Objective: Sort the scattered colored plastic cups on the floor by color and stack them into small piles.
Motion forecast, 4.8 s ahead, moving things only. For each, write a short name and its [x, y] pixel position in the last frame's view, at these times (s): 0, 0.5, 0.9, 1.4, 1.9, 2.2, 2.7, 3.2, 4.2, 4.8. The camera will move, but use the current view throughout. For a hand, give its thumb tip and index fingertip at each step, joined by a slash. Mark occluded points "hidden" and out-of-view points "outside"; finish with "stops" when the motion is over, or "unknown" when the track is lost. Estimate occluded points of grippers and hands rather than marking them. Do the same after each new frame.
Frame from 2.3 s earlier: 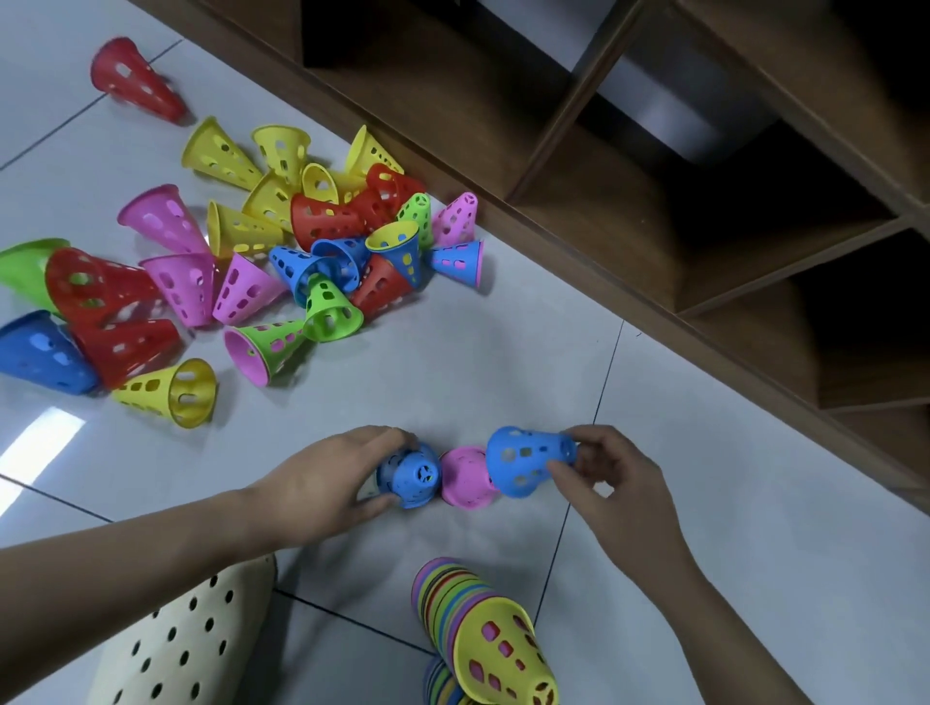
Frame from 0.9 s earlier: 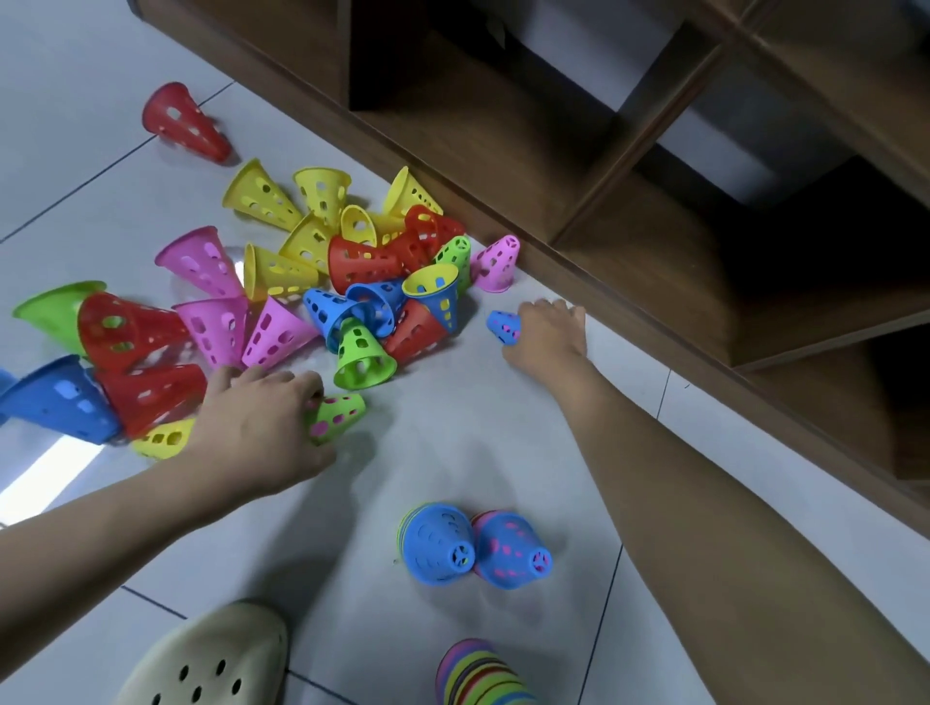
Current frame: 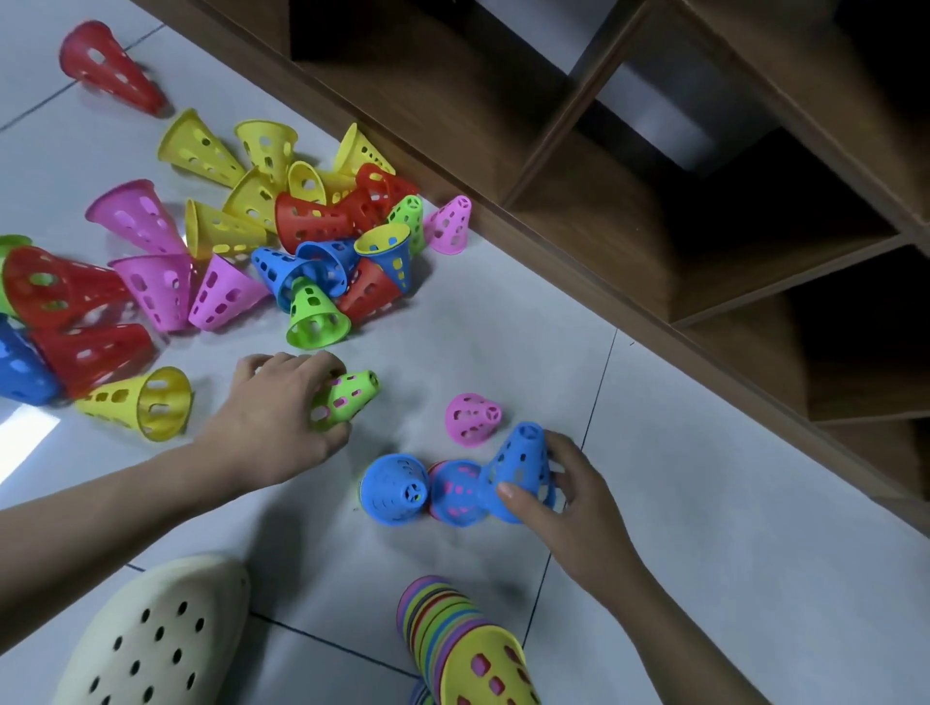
blue plastic cup: [519, 468] [465, 493] [465, 493] [465, 493] [465, 493] [465, 493] [465, 493] hidden hidden hidden
green plastic cup: [347, 395] [389, 442] [410, 491] [394, 490] [394, 490] hidden hidden hidden hidden hidden
pink plastic cup: [291, 442] [291, 442] [291, 442] [289, 447] [324, 420] [404, 469] [397, 495] [396, 491] [396, 491] hidden
pink plastic cup: [472, 419] [472, 419] [472, 419] [470, 419] [473, 419] [497, 421] [517, 474] [467, 491] stops
green plastic cup: [315, 317] [315, 317] [315, 317] [315, 317] [315, 317] [315, 317] [315, 317] [315, 317] [302, 396] [414, 457]
red plastic cup: [369, 292] [369, 292] [369, 292] [369, 292] [369, 292] [369, 292] [369, 292] [369, 292] [383, 337] [541, 448]
left hand: [345, 429]/[336, 390] [408, 474]/[405, 418] [425, 526]/[433, 465] [309, 474]/[299, 417] [342, 447]/[333, 399] [419, 497]/[416, 432] [409, 532]/[418, 467] [326, 430]/[324, 388] [317, 407]/[275, 387] [437, 479]/[432, 423]
right hand: [500, 488]/[515, 444] [493, 508]/[495, 475] [499, 456]/[501, 433] [475, 435]/[480, 397] [470, 432]/[477, 399] [496, 429]/[505, 404] [516, 496]/[528, 456] [480, 460]/[484, 439] [394, 346]/[385, 314] [532, 444]/[554, 417]

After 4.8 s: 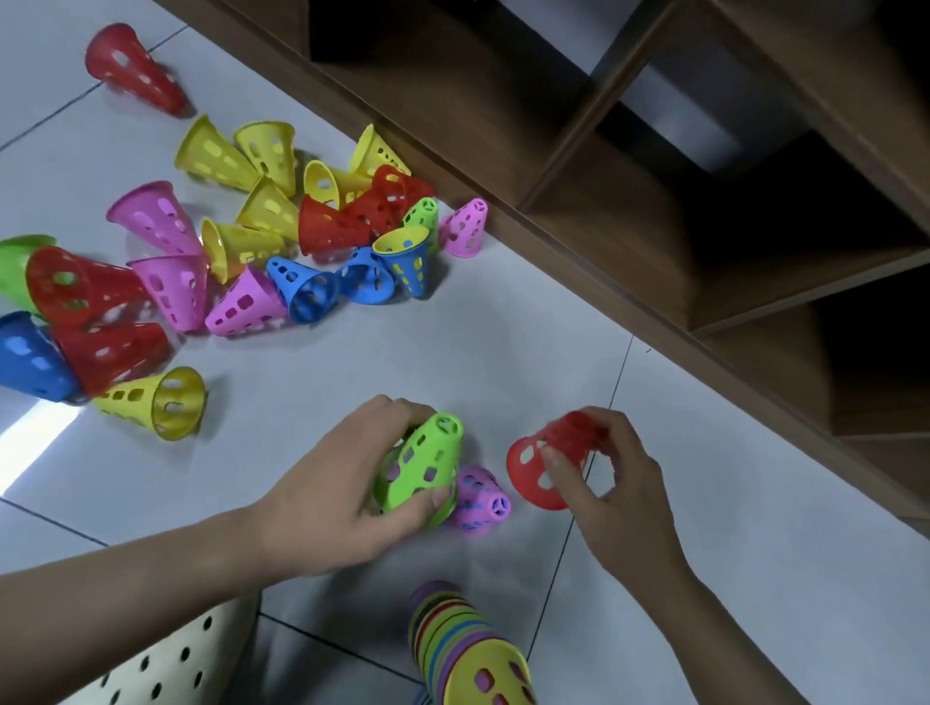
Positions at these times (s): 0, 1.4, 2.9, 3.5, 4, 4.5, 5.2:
green plastic cup: [423, 465] [403, 500] hidden hidden hidden hidden hidden
red plastic cup: [552, 459] [472, 501] [472, 501] hidden hidden hidden hidden
blue plastic cup: [302, 288] [326, 337] [414, 512] [400, 505] [400, 505] [400, 505] hidden
blue plastic cup: [408, 265] [406, 263] [511, 489] [471, 503] stops
yellow plastic cup: [401, 240] [399, 238] [411, 320] [411, 320] [411, 320] [411, 303] [533, 418]
yellow plastic cup: [157, 403] [157, 403] [157, 403] [157, 403] [185, 409] [356, 460] [415, 514]
left hand: [445, 491]/[441, 433] [309, 359]/[313, 316] [417, 549]/[408, 484] [227, 492]/[243, 412] [198, 452]/[190, 359] [366, 479]/[384, 402] [416, 536]/[438, 487]
right hand: [543, 457]/[566, 429] [388, 286]/[411, 266] [540, 487]/[544, 486] [472, 470]/[469, 474] [423, 344]/[434, 336] [386, 321]/[414, 325] [545, 425]/[541, 423]

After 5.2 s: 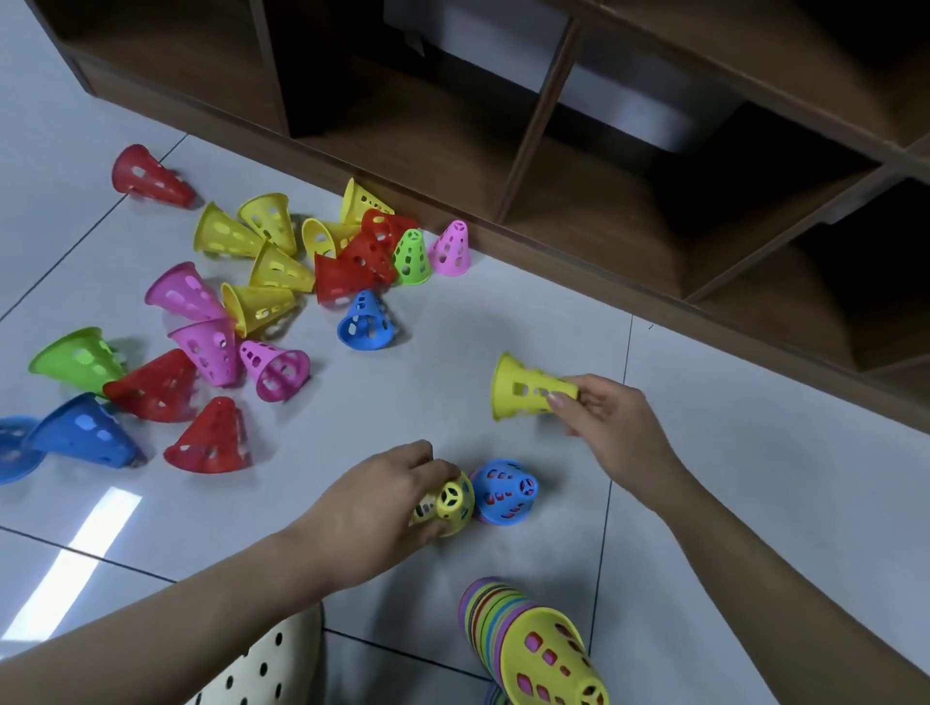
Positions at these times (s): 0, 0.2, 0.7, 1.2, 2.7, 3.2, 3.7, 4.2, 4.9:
yellow plastic cup: [527, 388] [563, 464] [512, 493] [501, 480] [321, 409] [321, 409] [321, 409] hidden hidden
yellow plastic cup: [445, 500] [444, 500] [440, 499] [437, 496] [296, 449] [296, 449] hidden hidden hidden
pink plastic cup: [275, 369] [275, 369] [275, 369] [275, 369] [276, 387] [224, 351] [274, 440] [264, 441] [264, 441]
blue plastic cup: [366, 321] [366, 321] [366, 321] [366, 321] [356, 329] [384, 324] [351, 404] [306, 410] [306, 410]
red plastic cup: [209, 439] [209, 439] [209, 439] [209, 439] [209, 439] [209, 439] [209, 439] [189, 434] [225, 374]
left hand: [451, 524]/[463, 477] [448, 536]/[451, 470] [439, 544]/[437, 451] [455, 533]/[440, 464] [294, 394]/[264, 358] [253, 361]/[246, 329] [283, 475]/[301, 417] [205, 440]/[175, 446] [224, 356]/[231, 326]
right hand: [551, 403]/[547, 402] [576, 473]/[577, 450] [492, 538]/[515, 450] [476, 524]/[490, 466] [341, 310]/[370, 321] [388, 327]/[395, 315] [370, 424]/[367, 378] [364, 397]/[361, 388] [396, 366]/[392, 370]

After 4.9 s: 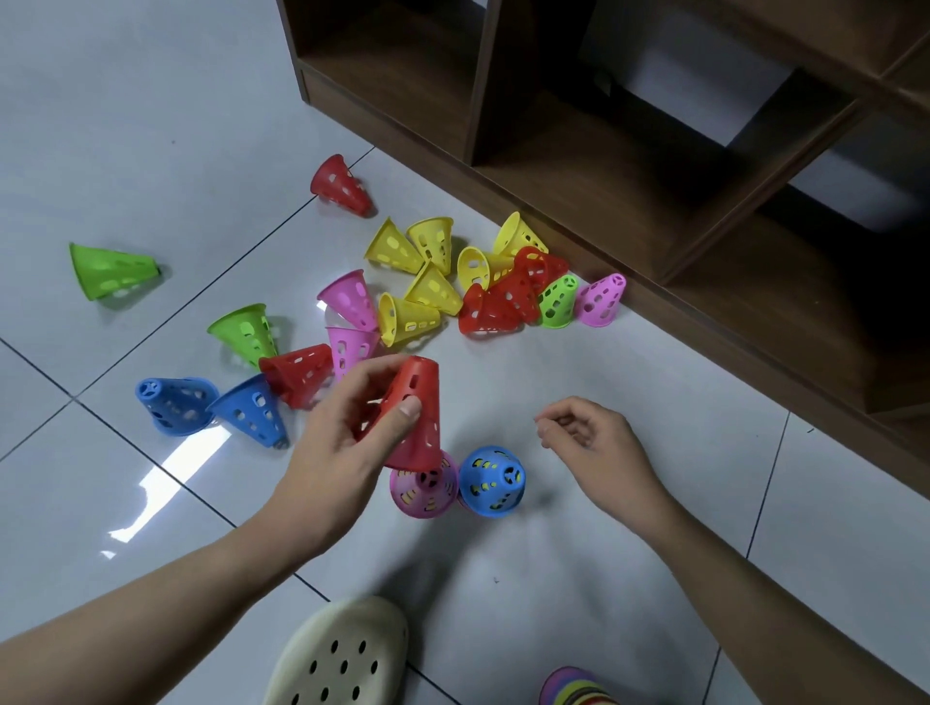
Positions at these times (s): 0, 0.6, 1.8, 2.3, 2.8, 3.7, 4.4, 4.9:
red plastic cup: [410, 414] [427, 476] [426, 482] [426, 482] [426, 482] hidden hidden hidden
red plastic cup: [485, 313] [484, 312] [511, 484] [493, 484] stops
pink plastic cup: [352, 347] [352, 347] [366, 358] [420, 409] [448, 408] [429, 479] [428, 486] [428, 486]
pink plastic cup: [600, 299] [600, 299] [600, 299] [600, 299] [600, 299] [593, 297] [588, 352] [538, 464]
red plastic cup: [296, 375] [296, 375] [296, 375] [296, 375] [296, 375] [296, 375] [333, 377] [379, 385]
left hand: [418, 401]/[420, 365] [445, 492]/[452, 450] [345, 403]/[359, 328] [384, 431]/[383, 399] [427, 417]/[464, 374] [451, 505]/[445, 458] [330, 403]/[306, 393] [400, 394]/[385, 378]
right hand: [543, 425]/[539, 429] [468, 328]/[485, 289] [514, 507]/[533, 474] [490, 501]/[499, 462] [490, 502]/[501, 465] [595, 297]/[611, 260] [590, 347]/[600, 331] [541, 474]/[551, 430]

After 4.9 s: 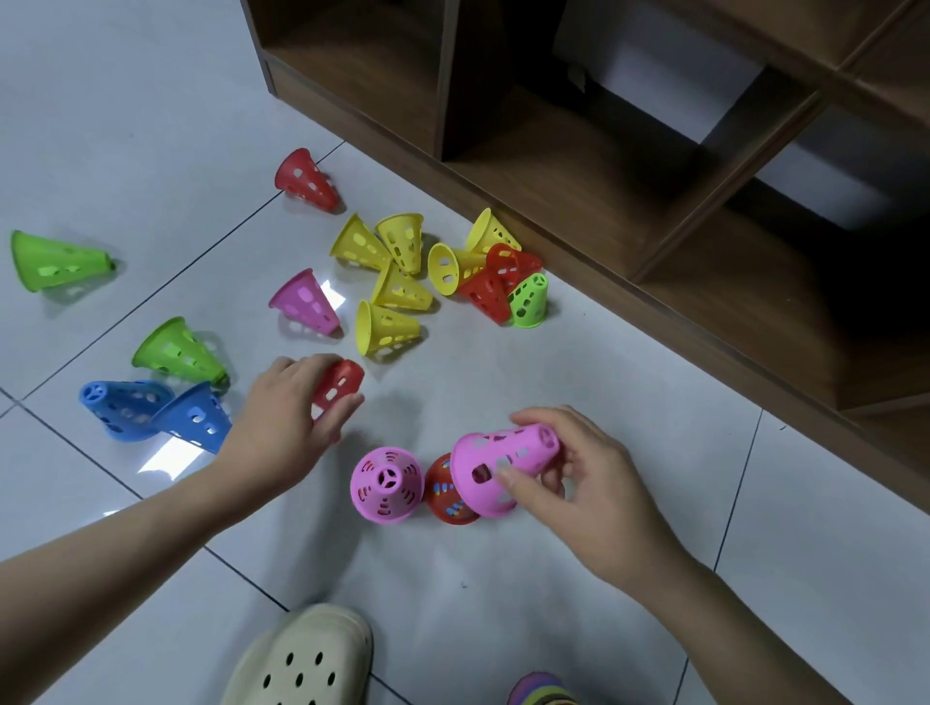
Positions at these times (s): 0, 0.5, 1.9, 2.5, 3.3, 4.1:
pink plastic cup: [498, 465] [451, 494] stops
red plastic cup: [336, 385] [348, 463] [387, 510] hidden hidden hidden
blue plastic cup: [196, 417] [196, 417] [343, 465] [389, 486] stops
green plastic cup: [527, 301] [527, 301] [527, 301] [527, 301] [512, 335] [473, 481]
green plastic cup: [179, 353] [179, 353] [179, 353] [179, 353] [190, 355] [225, 397]
left hand: [359, 395]/[346, 378] [363, 454]/[354, 405] [362, 498]/[360, 421] [391, 521]/[395, 459] [154, 423]/[189, 348] [204, 422]/[227, 376]
right hand: [497, 476]/[508, 430] [450, 499]/[449, 468] [465, 504]/[469, 460] [517, 411]/[522, 390] [513, 339]/[509, 307] [471, 495]/[484, 454]

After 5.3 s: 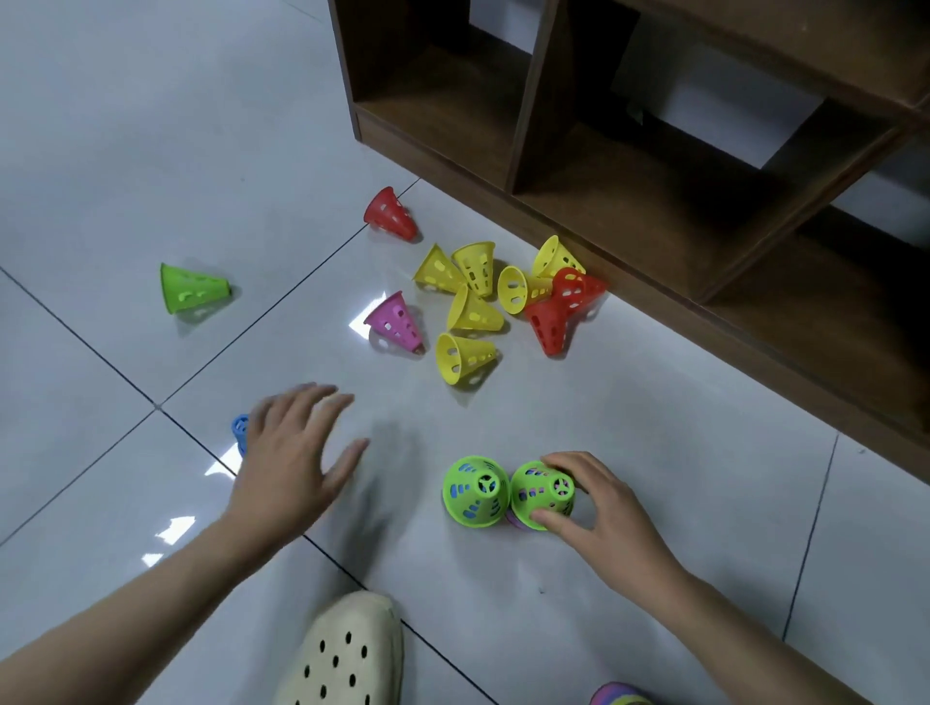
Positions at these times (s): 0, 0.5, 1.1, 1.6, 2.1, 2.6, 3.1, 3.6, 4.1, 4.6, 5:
blue plastic cup: [241, 432] [299, 446] [476, 491] [480, 492] [479, 491] [479, 491] [479, 491] [479, 491] [479, 491] hidden hidden
red plastic cup: [548, 326] [548, 326] [549, 323] [554, 321] [597, 484] [547, 487] stops
green plastic cup: [192, 288] [192, 288] [192, 288] [192, 288] [192, 288] [192, 288] [192, 288] [200, 330] [340, 299] [483, 499] [477, 500]
left hand: [365, 442]/[347, 402] [304, 452]/[292, 436] [480, 512]/[475, 457] [489, 510]/[493, 462] [436, 499]/[449, 437] [370, 429]/[373, 385] [219, 336]/[220, 286] [211, 335]/[181, 311] [344, 286]/[343, 274] [493, 503]/[500, 451] [406, 377]/[417, 329]
right hand: [533, 515]/[539, 469] [572, 455]/[559, 424] [547, 333]/[576, 314] [541, 326]/[565, 302] [590, 526]/[588, 465] [531, 521]/[531, 456] [439, 335]/[442, 323] [470, 327]/[470, 327] [507, 342]/[508, 340] [551, 334]/[558, 316] [576, 310]/[582, 260]

